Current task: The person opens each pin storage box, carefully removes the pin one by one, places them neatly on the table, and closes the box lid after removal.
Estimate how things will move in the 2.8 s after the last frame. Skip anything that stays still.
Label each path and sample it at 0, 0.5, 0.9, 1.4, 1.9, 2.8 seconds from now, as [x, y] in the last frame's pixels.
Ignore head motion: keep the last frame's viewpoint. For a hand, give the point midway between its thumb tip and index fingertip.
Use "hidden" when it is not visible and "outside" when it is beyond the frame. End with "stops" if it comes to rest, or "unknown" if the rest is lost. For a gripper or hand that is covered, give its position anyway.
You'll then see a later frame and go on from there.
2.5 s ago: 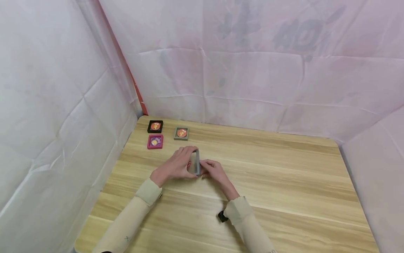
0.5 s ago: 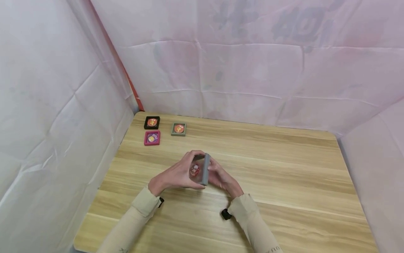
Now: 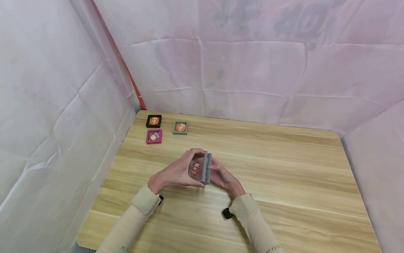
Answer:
large gray pin display box: [199, 169] [194, 167] [191, 167] [187, 165] [184, 163] [178, 162]
round red and white pin: [196, 168] [188, 167] [185, 167] [180, 164] stops
left hand: [209, 171] [203, 168] [198, 166] [192, 164] [185, 160] [171, 156]
right hand: [210, 162] [210, 160] [205, 162] [199, 166] stops

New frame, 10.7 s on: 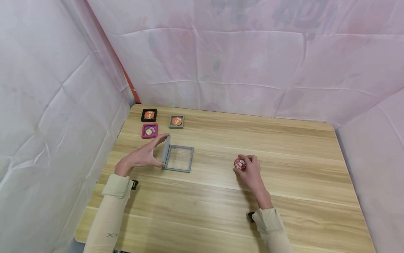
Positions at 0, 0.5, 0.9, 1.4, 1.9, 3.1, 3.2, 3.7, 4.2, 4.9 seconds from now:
left hand: [171, 150] [176, 151] [180, 153] [185, 154] [189, 156] [193, 158] stops
right hand: [243, 164] [240, 159] [234, 155] [220, 155] [206, 155] [195, 158] stops

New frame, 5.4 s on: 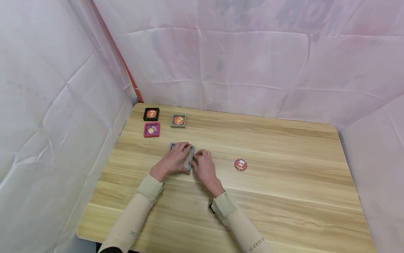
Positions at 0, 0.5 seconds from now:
left hand: [196, 160] [178, 141]

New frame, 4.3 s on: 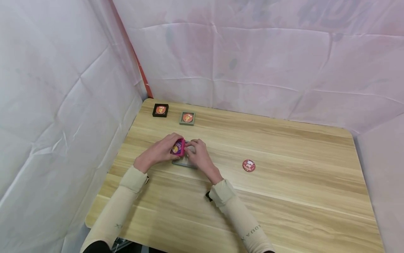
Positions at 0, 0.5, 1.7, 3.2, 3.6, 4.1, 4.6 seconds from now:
pink box with purple pin: [178, 148] [180, 149] [183, 153] [189, 153] [192, 152] [193, 152] [196, 153]
left hand: [187, 149] [189, 151] [191, 156] [197, 154] [198, 152] stops
right hand: [190, 149] [193, 146] [193, 147] [203, 151] [205, 149] [206, 149] [211, 150]

